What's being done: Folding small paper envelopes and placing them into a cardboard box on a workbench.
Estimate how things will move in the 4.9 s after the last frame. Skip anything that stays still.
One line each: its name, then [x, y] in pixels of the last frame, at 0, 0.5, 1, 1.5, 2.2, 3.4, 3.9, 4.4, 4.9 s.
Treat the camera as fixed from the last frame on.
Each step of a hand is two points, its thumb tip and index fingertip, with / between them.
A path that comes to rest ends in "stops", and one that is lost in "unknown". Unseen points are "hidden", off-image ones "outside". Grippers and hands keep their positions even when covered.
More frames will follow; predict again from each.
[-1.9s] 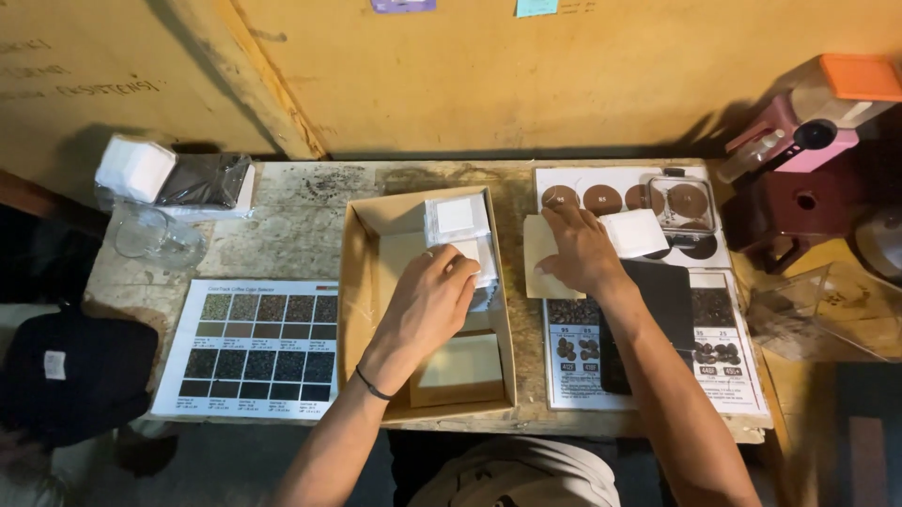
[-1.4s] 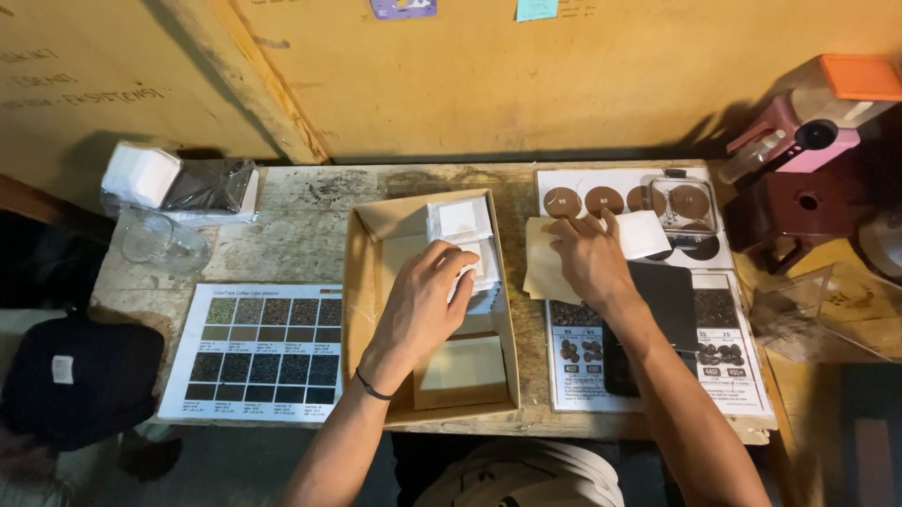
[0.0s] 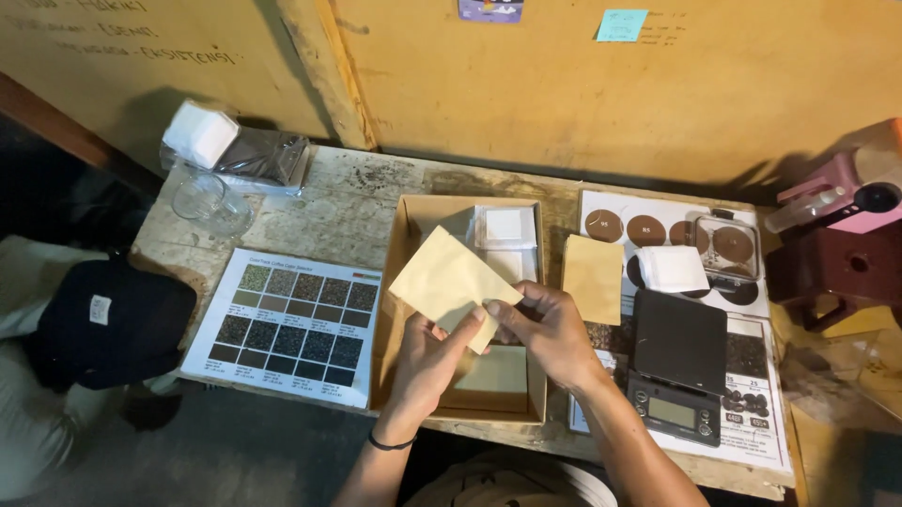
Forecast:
tan paper envelope: [454, 287] [429, 294] [438, 295] [472, 259] [455, 280] [467, 314] [440, 306] [478, 289] [487, 299]
left hand: [480, 313]/[474, 311] [450, 307]/[441, 323] [471, 299]/[454, 290] [494, 321]/[487, 294] [488, 319]/[485, 298] [486, 325]/[485, 321] [480, 319]/[477, 320] [441, 303]/[411, 278] [430, 299]/[452, 304]
right hand: [492, 308]/[494, 317] [535, 274]/[528, 277] [480, 303]/[480, 306] [495, 313]/[490, 305] [487, 326]/[486, 310] [509, 314]/[519, 314] [496, 343]/[485, 304] [519, 317]/[520, 320] [523, 310]/[525, 304]

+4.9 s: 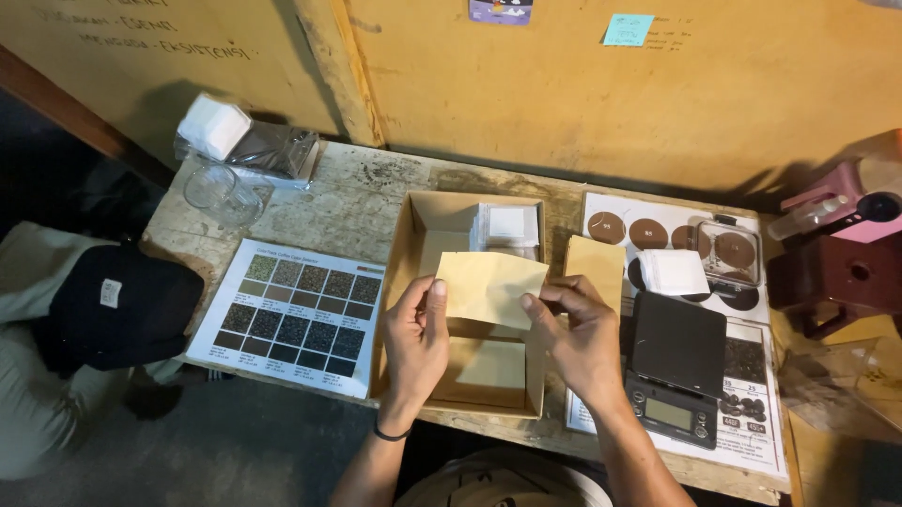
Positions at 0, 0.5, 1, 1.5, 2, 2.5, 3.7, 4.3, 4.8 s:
tan paper envelope: [490, 289] [490, 287] [495, 287] [497, 289] [495, 289] [458, 286] [433, 291] [422, 289] [419, 286]
left hand: [435, 287]/[455, 293] [433, 288]/[451, 287] [438, 286]/[457, 301] [438, 281]/[457, 286] [428, 279]/[439, 283] [432, 267]/[481, 244] [446, 279]/[448, 259] [426, 268]/[429, 264] [424, 266]/[428, 261]
right hand: [525, 301]/[528, 295] [521, 302]/[522, 296] [532, 291]/[531, 295] [533, 304]/[519, 286] [547, 326]/[530, 281] [456, 396]/[464, 328] [437, 403]/[454, 334] [522, 245]/[514, 228] [491, 236]/[506, 226]

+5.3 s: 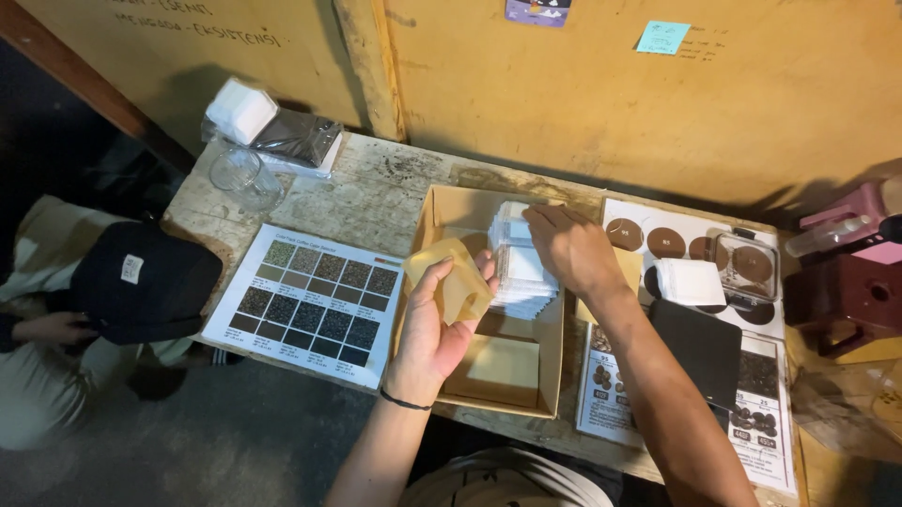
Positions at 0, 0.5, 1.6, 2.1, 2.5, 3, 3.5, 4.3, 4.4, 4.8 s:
tan paper envelope: [450, 280] [447, 272] [465, 268] [465, 272] stops
white filter sachet: [523, 224] [541, 229] [513, 340] [517, 346] [516, 344] [513, 340] [515, 340] [514, 339] [514, 340] [510, 345]
left hand: [454, 257]/[461, 253] [448, 251]/[451, 248] [472, 257]/[500, 238] [468, 258]/[496, 239] [473, 266]/[499, 244] [472, 265]/[494, 236] [481, 270]/[500, 240] [478, 271]/[508, 243] [478, 273]/[509, 245] [481, 281]/[508, 248]
right hand: [538, 245]/[563, 256] [566, 228]/[557, 221] [529, 296]/[504, 311] [518, 298]/[513, 328] [517, 299]/[514, 330] [512, 327]/[506, 324] [507, 325]/[511, 318] [500, 324]/[510, 306] [499, 326]/[510, 306] [512, 333]/[519, 305]

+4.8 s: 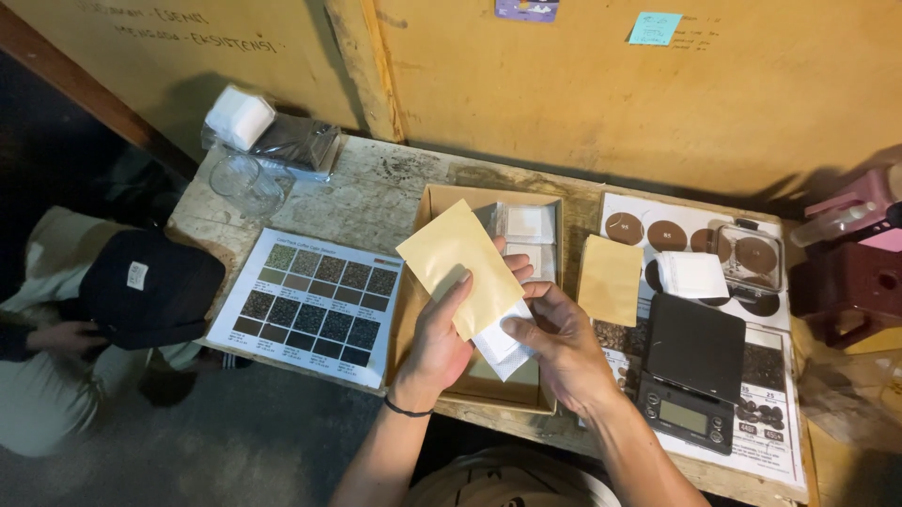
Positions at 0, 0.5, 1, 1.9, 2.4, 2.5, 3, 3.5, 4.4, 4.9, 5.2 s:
tan paper envelope: [461, 268] [459, 269] [455, 268] [487, 265] [486, 319] [491, 327] [499, 334] [496, 334] [498, 329] stops
white filter sachet: [503, 338] [502, 332] [501, 328] [522, 329] [507, 274] [509, 273] [523, 286] [517, 290] stops
left hand: [470, 274]/[498, 241] [470, 279]/[501, 249] [468, 282]/[500, 247] [480, 287]/[422, 230] [482, 299]/[483, 295] [474, 295]/[486, 296] [480, 302]/[497, 302] [483, 302]/[496, 294] [493, 294]/[493, 295] stops
right hand: [504, 325]/[512, 298] [503, 319]/[510, 300] [502, 318]/[512, 305] [530, 296]/[545, 276] [532, 303]/[532, 290] [527, 289]/[527, 296] [542, 289]/[535, 277] [541, 297]/[527, 282] [540, 303]/[524, 293] [535, 309]/[519, 303] [536, 309]/[522, 302]

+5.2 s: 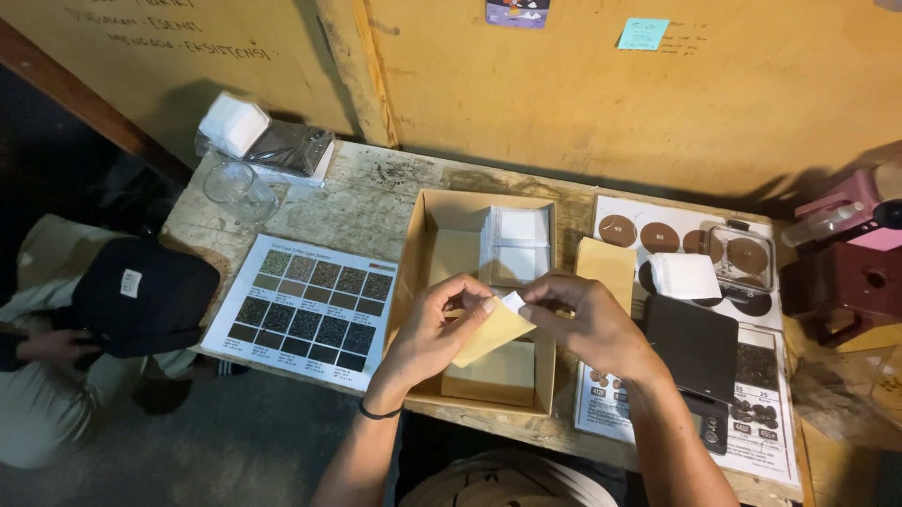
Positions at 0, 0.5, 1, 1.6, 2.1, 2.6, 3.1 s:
tan paper envelope: [489, 331] [491, 337] [485, 338] [482, 329] [492, 332] [497, 294] [497, 298]
left hand: [490, 301]/[493, 300] [492, 303]/[496, 305] [491, 303]/[495, 305] [495, 296]/[500, 298] [493, 293]/[498, 284] [483, 297]/[461, 261] [487, 300]/[488, 297]
right hand: [530, 313]/[516, 307] [525, 322]/[512, 318] [522, 343]/[502, 328] [502, 340]/[490, 328] [490, 330]/[498, 278] [499, 317]/[504, 298] [491, 311]/[495, 288]

